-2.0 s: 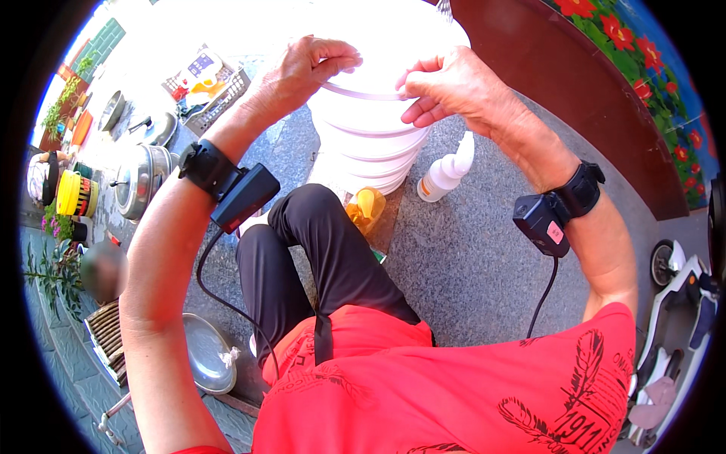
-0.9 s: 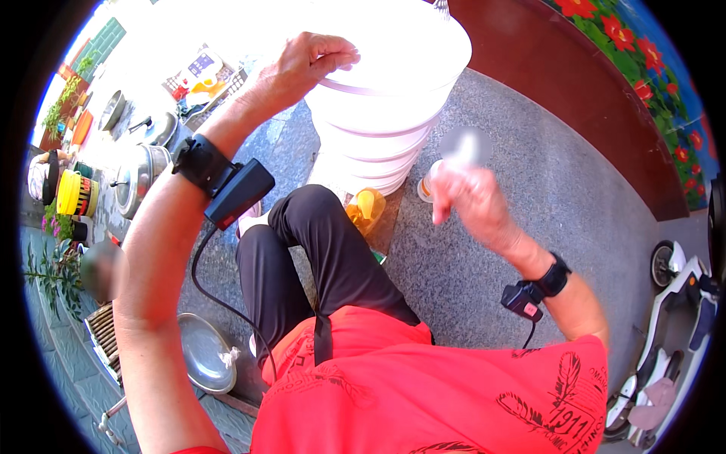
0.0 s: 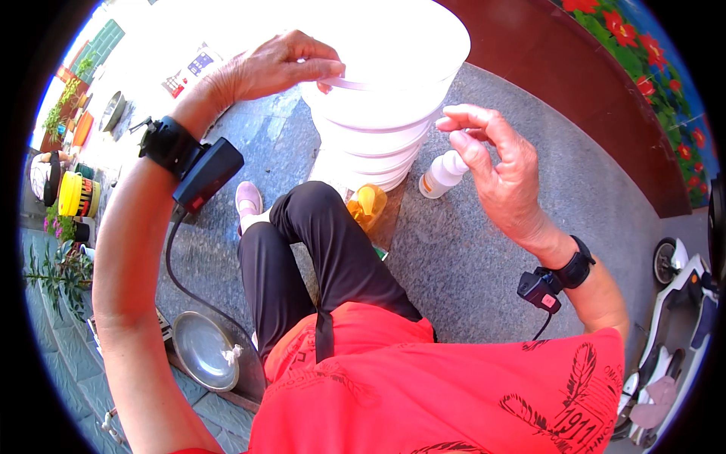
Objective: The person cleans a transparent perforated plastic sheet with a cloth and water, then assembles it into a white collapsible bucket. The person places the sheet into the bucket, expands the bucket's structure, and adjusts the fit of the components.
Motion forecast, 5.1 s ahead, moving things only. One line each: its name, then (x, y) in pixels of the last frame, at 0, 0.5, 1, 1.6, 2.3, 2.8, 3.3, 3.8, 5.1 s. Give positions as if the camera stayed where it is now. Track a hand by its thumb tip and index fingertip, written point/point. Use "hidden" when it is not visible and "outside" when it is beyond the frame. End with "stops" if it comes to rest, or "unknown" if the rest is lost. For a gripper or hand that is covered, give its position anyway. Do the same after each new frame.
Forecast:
transparent perforated plastic sheet: (372, 62) (389, 75) (388, 100) (397, 97) (399, 90) (400, 90) (404, 59) (420, 12) (365, 54)
left hand: (342, 73)/(340, 73) (399, 98)/(384, 73) (439, 91)/(403, 94) (426, 59)/(415, 74) (421, 70)/(414, 79) (424, 73)/(417, 79) (429, 34)/(420, 40) outside outside
right hand: (456, 138)/(452, 118) (411, 202)/(407, 193) (410, 230)/(405, 224) (403, 240)/(396, 236) (397, 249)/(391, 247) (392, 252)/(386, 249) unknown

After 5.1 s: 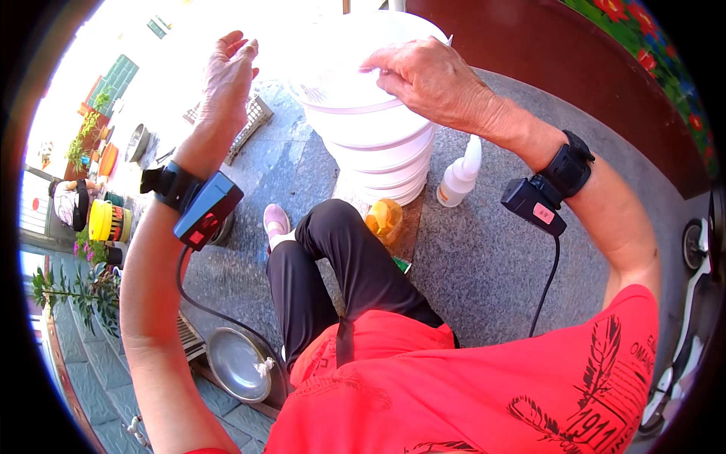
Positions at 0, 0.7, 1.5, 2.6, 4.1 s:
transparent perforated plastic sheet: (352, 82) (382, 115) (402, 119) (401, 119) (389, 116)
left hand: (255, 38)/(243, 34) (388, 103)/(384, 98) (422, 92)/(422, 96) (425, 94)/(426, 89) (429, 100)/(426, 78)
right hand: (381, 75)/(370, 64) (447, 168)/(447, 148) (416, 230)/(416, 215) (399, 151)/(432, 108) (399, 133)/(433, 92)

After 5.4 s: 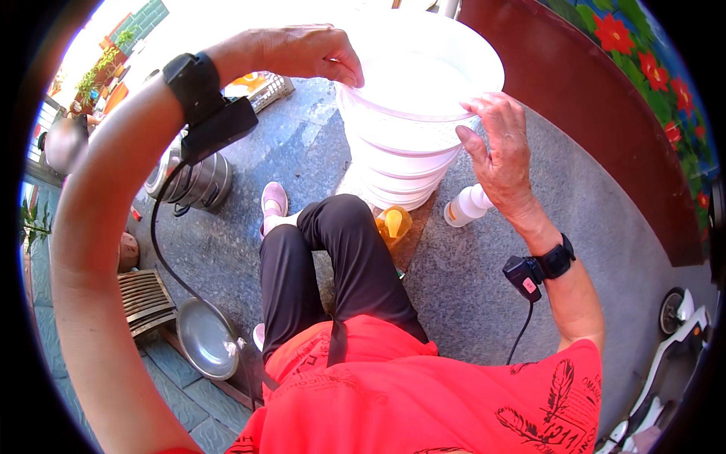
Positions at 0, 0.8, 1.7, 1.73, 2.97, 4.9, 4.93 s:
transparent perforated plastic sheet: (403, 131) (409, 148) (412, 143) (412, 143) (434, 149) (437, 143) (435, 142)
left hand: (356, 80)/(355, 79) (330, 55)/(349, 41) (355, 127)/(342, 93) (355, 127)/(342, 93) (405, 145)/(409, 108) (401, 144)/(398, 124) (400, 143)/(396, 124)
right hand: (460, 129)/(466, 106) (495, 132)/(499, 122) (370, 92)/(355, 103) (370, 93)/(354, 104) (518, 147)/(510, 134) (453, 183)/(466, 166) (451, 186)/(463, 169)

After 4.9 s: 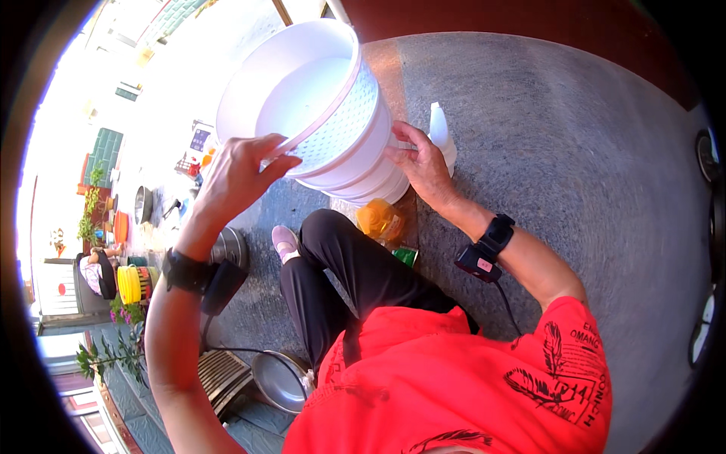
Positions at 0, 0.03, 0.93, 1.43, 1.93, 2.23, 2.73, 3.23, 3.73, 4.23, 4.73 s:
white tiered plastic bucket: (335, 138) (334, 140) (312, 142) (319, 144) (291, 167) (258, 186) (208, 243) (206, 326) (230, 320) (241, 330) (241, 327)
transparent perforated plastic sheet: (338, 131) (336, 131) (265, 121) (269, 123) (232, 183) (202, 242) (176, 327) (175, 396) (196, 382) (211, 392) (208, 387)
left hand: (295, 159)/(290, 142) (295, 158)/(289, 143) (244, 129)/(249, 135) (236, 155)/(243, 155) (221, 232)/(224, 224) (217, 288)/(217, 279) (194, 375)/(201, 369) (181, 428)/(187, 421) (195, 408)/(202, 403) (210, 411)/(216, 407) (209, 407)/(216, 403)
right hand: (386, 152)/(396, 127) (387, 156)/(396, 132) (403, 167)/(409, 168) (400, 157)/(401, 163) (387, 135)/(371, 139) (354, 106)/(337, 113) (254, 118)/(250, 127) (223, 222)/(227, 227) (242, 227)/(249, 229) (241, 241)/(249, 243) (245, 233)/(251, 239)

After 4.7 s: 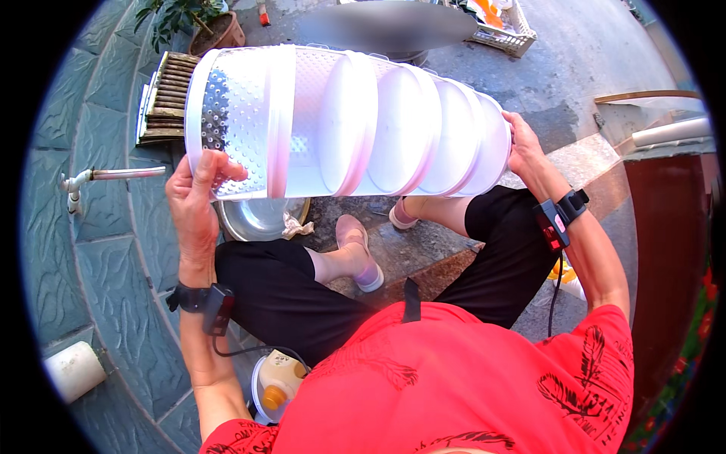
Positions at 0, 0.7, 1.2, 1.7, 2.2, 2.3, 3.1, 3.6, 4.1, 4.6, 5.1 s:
white tiered plastic bucket: (354, 125) (361, 123) (341, 126) (325, 100) (311, 87) (311, 84) outside hidden hidden hidden hidden
transparent perforated plastic sheet: (236, 123) (241, 121) (225, 135) (242, 94) (238, 70) (238, 64) outside hidden hidden hidden hidden
left hand: (206, 155)/(222, 159) (212, 150)/(228, 155) (195, 162)/(211, 165) (218, 91)/(225, 102) (214, 70)/(216, 82) (214, 64)/(215, 76) unknown
right hand: (502, 111)/(487, 115) (508, 111)/(492, 113) (495, 104)/(483, 107) (458, 105)/(457, 117) (428, 118)/(428, 126) (427, 122)/(428, 130) (494, 126)/(498, 131) (665, 140)/(653, 146) (688, 120)/(682, 126) (676, 82)/(672, 86) unknown

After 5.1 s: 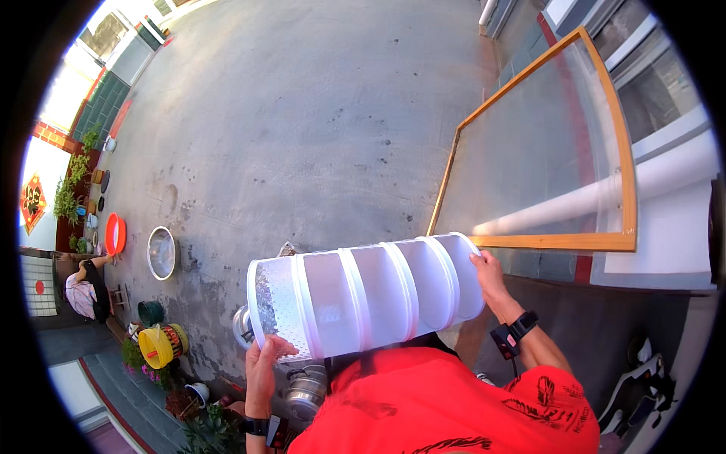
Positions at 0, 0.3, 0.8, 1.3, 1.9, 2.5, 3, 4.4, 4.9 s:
white tiered plastic bucket: (365, 297) (337, 234) (246, 175) (184, 185) (160, 212) (151, 247) (131, 296) (136, 352) (137, 354)
transparent perforated plastic sheet: (279, 309) (277, 246) (207, 212) (165, 239) (154, 265) (157, 296) (142, 340) (147, 385) (153, 381)
left hand: (267, 337)/(283, 344) (247, 258)/(261, 263) (184, 220)/(189, 219) (157, 249)/(163, 246) (139, 264)/(149, 260) (149, 304)/(155, 301) (141, 346)/(146, 344) (142, 382)/(145, 379) (154, 376)/(156, 375)
right hand: (474, 257)/(472, 260) (456, 202)/(455, 207) (336, 107)/(337, 113) (224, 112)/(228, 114) (183, 142)/(186, 143) (149, 189)/(153, 188) (123, 241)/(126, 240) (126, 317)/(128, 315) (119, 321)/(121, 320)

